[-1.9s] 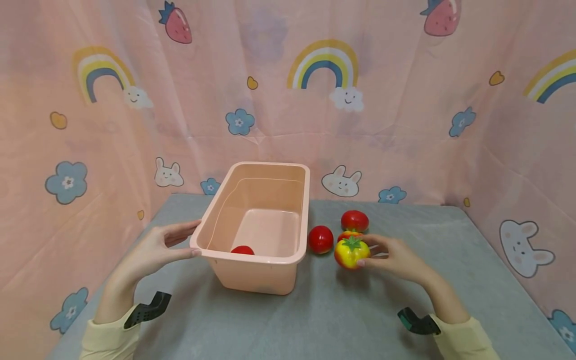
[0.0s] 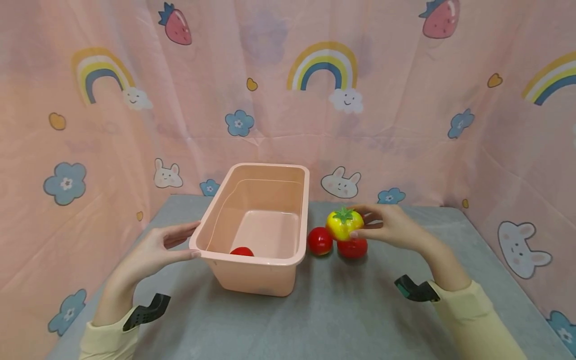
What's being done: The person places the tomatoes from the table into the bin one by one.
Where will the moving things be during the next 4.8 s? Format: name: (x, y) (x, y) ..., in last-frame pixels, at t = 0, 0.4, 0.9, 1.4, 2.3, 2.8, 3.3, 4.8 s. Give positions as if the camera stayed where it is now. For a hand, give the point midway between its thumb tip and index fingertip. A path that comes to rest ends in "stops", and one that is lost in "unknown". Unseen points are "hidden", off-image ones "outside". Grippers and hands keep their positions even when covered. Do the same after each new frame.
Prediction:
red-yellow tomato with green stem: (345, 225) (342, 220) (336, 213) (329, 206) (316, 194) (303, 189) (289, 187) (271, 244)
right hand: (355, 222) (352, 219) (347, 211) (342, 204) (327, 193) (316, 187) (301, 185) (307, 190)

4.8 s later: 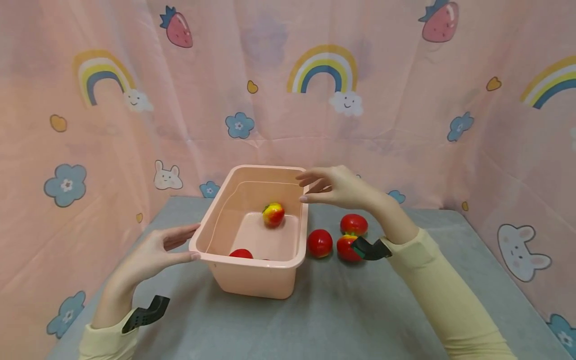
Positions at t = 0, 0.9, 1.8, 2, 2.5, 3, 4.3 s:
right hand: (307, 192) (334, 198) (354, 211) (357, 214) (362, 220) (366, 226) (361, 238)

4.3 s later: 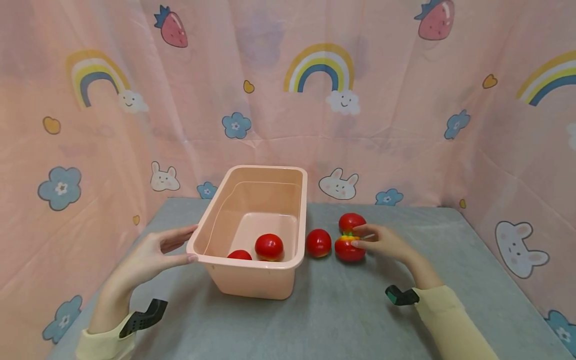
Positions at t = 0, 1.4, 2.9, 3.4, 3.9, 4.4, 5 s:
right hand: (359, 237) (355, 249) (358, 250) (361, 248) (365, 245) (365, 242) (362, 239)

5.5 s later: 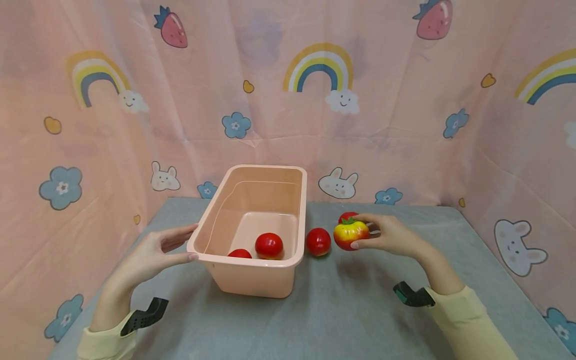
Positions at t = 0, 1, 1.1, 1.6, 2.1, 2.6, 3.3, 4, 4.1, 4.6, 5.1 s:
red-yellow tomato with green stem: (351, 234) (341, 221) (339, 220) (332, 211) (322, 205) (312, 200) (292, 193) (283, 239) stops
right hand: (358, 232) (346, 218) (346, 217) (338, 210) (330, 203) (320, 199) (302, 191) (286, 188) (285, 188) (299, 191) (316, 198)

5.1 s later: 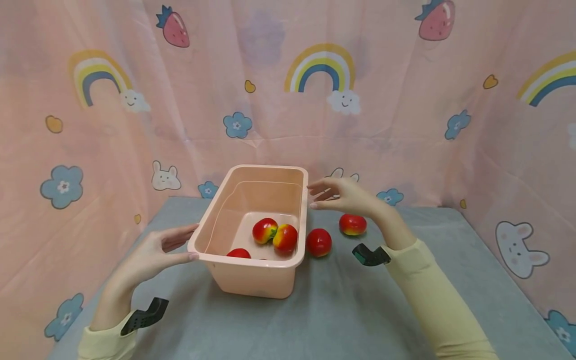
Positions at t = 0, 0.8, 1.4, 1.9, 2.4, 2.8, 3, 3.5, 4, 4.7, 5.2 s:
red tomato with yellow top: (319, 242) (319, 242) (319, 242) (319, 242) (319, 242) (318, 243) (318, 243) (318, 242) (324, 240) (333, 235) (339, 230)
right hand: (318, 198) (331, 214) (337, 227) (336, 234) (329, 237) (326, 237) (326, 238) (327, 238) (333, 235) (342, 231) (349, 226)

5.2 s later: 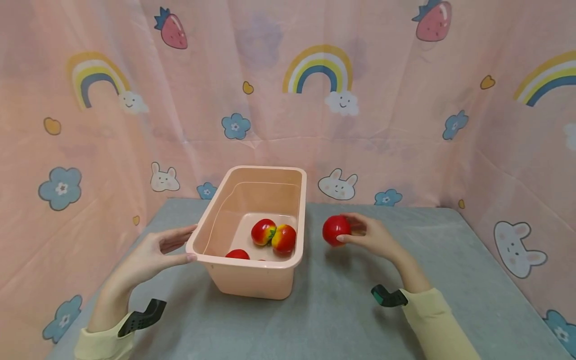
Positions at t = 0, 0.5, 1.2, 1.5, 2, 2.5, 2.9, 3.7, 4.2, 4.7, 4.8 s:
red tomato with yellow top: (337, 230) (339, 226) (337, 218) (336, 213) (328, 207) (318, 204) (309, 201) (290, 196) (279, 196) (274, 252) (274, 252)
right hand: (347, 226) (349, 221) (346, 213) (346, 210) (338, 204) (328, 201) (319, 199) (300, 193) (289, 192) stops

